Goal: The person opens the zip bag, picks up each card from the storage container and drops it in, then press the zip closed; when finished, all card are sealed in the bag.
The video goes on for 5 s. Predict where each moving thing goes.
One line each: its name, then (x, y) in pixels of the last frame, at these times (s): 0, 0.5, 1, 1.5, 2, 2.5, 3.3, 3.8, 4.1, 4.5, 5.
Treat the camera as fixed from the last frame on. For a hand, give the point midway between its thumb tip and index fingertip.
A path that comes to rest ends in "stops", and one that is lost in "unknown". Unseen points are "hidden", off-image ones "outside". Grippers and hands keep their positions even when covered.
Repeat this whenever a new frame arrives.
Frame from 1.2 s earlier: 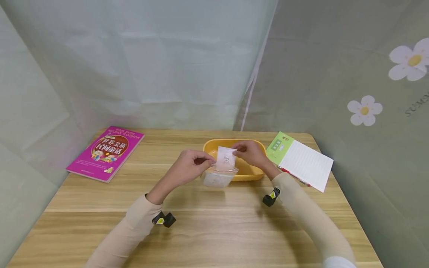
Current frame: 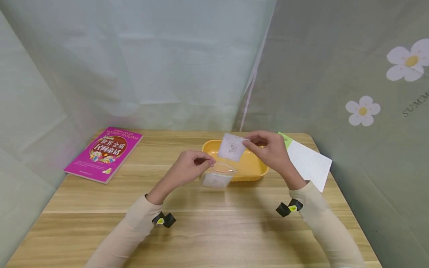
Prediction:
white card with small drawing: (232, 147) (234, 148) (231, 155) (229, 160) (225, 167) (221, 171) hidden hidden hidden hidden hidden
right hand: (237, 142) (244, 144) (242, 151) (240, 157) (233, 163) (228, 166) (228, 168) (223, 172) stops

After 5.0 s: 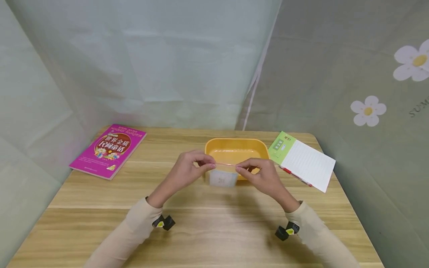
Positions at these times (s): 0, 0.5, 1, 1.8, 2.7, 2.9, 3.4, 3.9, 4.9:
clear zip bag with red seal: (223, 175) (225, 176) (226, 177) (222, 177) (220, 179) (219, 178) (216, 176) (202, 171) (172, 166)
left hand: (208, 167) (210, 168) (212, 169) (210, 167) (213, 169) (213, 170) (204, 165) (186, 159) (156, 152)
right hand: (229, 170) (229, 170) (227, 171) (224, 172) (220, 171) (219, 171) (215, 169) (202, 163) (172, 157)

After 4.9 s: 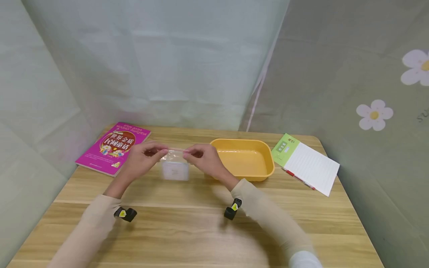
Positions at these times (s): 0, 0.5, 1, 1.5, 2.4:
clear zip bag with red seal: (175, 165) (166, 168) (166, 166) (167, 168) (167, 172)
left hand: (160, 151) (150, 151) (151, 147) (154, 148) (155, 154)
right hand: (175, 156) (166, 157) (166, 152) (170, 151) (172, 155)

